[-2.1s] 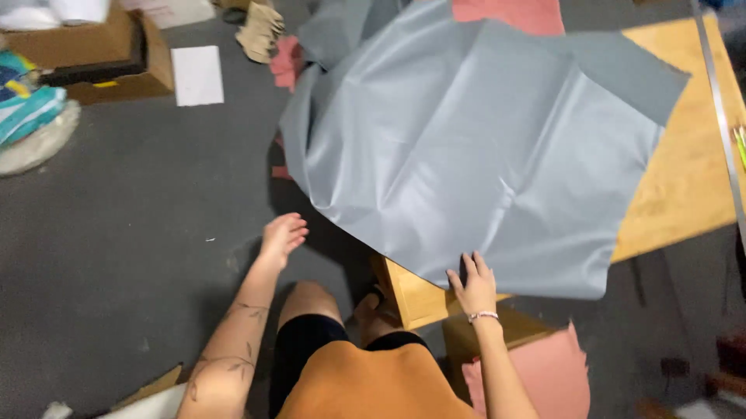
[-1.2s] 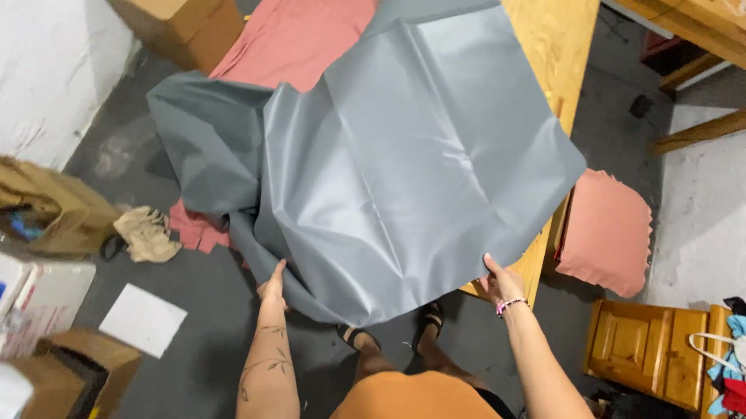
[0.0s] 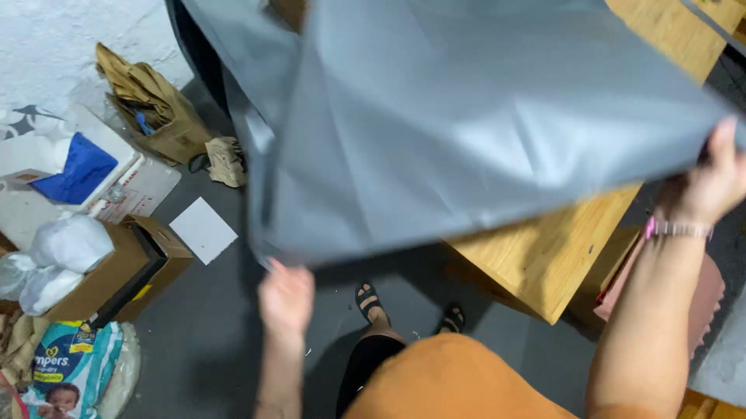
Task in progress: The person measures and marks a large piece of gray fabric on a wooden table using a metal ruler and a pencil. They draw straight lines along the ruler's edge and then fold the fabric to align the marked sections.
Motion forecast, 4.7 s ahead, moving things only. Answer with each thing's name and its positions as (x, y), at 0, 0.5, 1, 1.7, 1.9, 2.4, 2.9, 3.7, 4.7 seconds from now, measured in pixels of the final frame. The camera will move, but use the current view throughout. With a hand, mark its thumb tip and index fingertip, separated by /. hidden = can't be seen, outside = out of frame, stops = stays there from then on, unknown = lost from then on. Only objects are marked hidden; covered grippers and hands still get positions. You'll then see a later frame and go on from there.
large gray fabric: (443, 116) (456, 195) (501, 183) (503, 170) (519, 165) (502, 176) (518, 165) (568, 122) (534, 144)
left hand: (278, 264)/(278, 264) (393, 344)/(400, 343) (466, 317)/(470, 310) (488, 334)/(501, 342) (507, 339)/(512, 345) (519, 342)/(523, 340) (522, 346)/(522, 346) (584, 172)/(559, 171) (474, 293)/(470, 283)
right hand: (720, 121)/(718, 119) (652, 229)/(658, 237) outside (664, 176)/(665, 186) (682, 154)/(686, 160) (667, 161)/(672, 173) (692, 154)/(710, 167) (706, 29)/(709, 24) (654, 24)/(663, 28)

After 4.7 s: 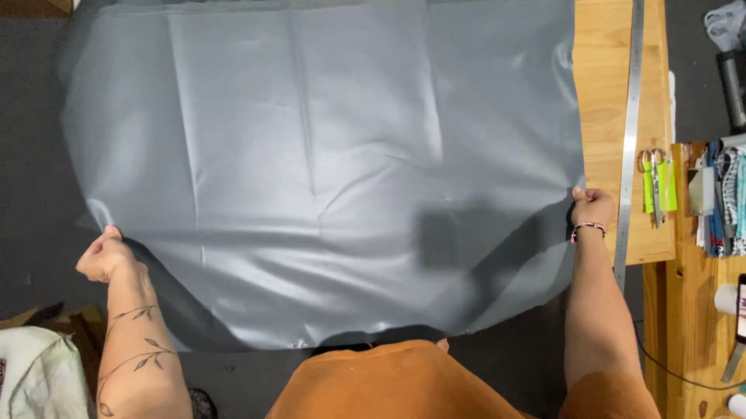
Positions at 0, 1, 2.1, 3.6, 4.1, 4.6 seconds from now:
large gray fabric: (326, 175) (353, 202) (341, 196) (166, 171) (198, 163) (266, 131)
left hand: (115, 242)/(115, 230) (145, 329)/(153, 334) (161, 306)/(151, 334) (113, 315)/(119, 308) (126, 281)/(130, 273) (65, 316)/(70, 324)
right hand: (574, 187)/(578, 197) (570, 194)/(581, 200) (543, 159)/(556, 140) unknown

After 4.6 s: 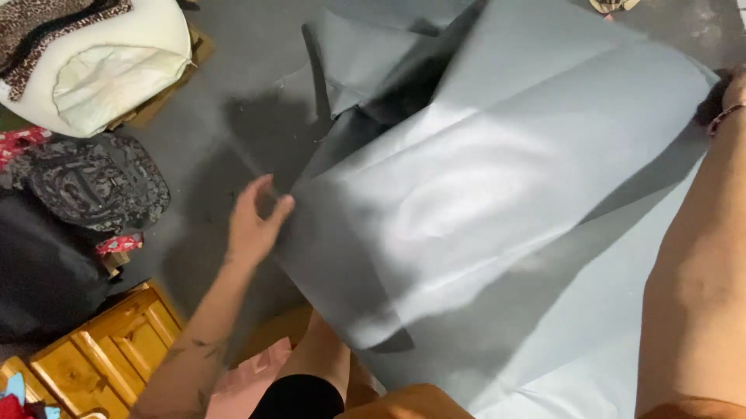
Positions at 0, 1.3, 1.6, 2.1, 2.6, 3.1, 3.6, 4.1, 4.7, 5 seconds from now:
large gray fabric: (490, 198) (534, 343) (525, 354) (541, 326) (538, 331) (523, 300) (560, 320) (540, 307) (532, 317) (536, 312)
left hand: (293, 202)/(270, 188) (362, 372)/(351, 348) (372, 368)/(373, 352) (456, 339)/(450, 330) (376, 305)/(334, 291) outside outside outside/(556, 418) outside/(611, 383) outside/(628, 370)
right hand: (727, 65)/(708, 67) outside outside outside outside outside outside outside outside outside

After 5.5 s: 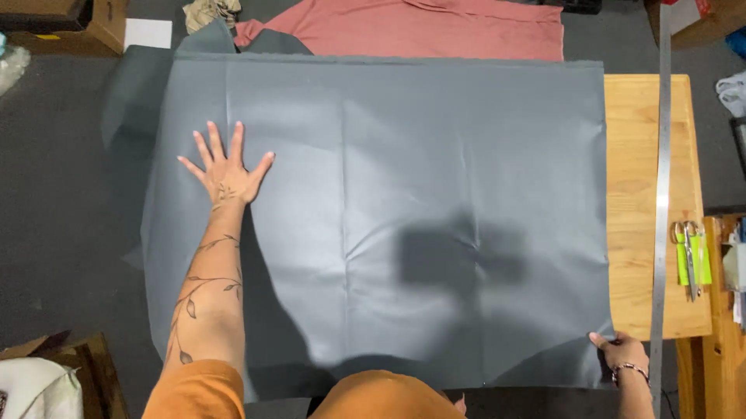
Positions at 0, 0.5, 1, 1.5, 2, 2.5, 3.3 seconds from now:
large gray fabric: (373, 221) (363, 209) (354, 228) (383, 246) (380, 230) (382, 226) (386, 227)
long metal ruler: (663, 186) (663, 186) (663, 186) (663, 186) (663, 186) (663, 186) (720, 232)
left hand: (271, 154)/(239, 122) (359, 230)/(353, 197) (323, 342)/(295, 340) (236, 385)/(239, 386) (241, 400)/(245, 397) (256, 407)/(251, 405) (272, 404)/(265, 399)
right hand: (589, 329)/(614, 337) (588, 331)/(607, 337) (598, 369)/(605, 364) (615, 370)/(618, 365) (611, 373)/(615, 370) (622, 368)/(624, 364) (711, 358)/(719, 355)

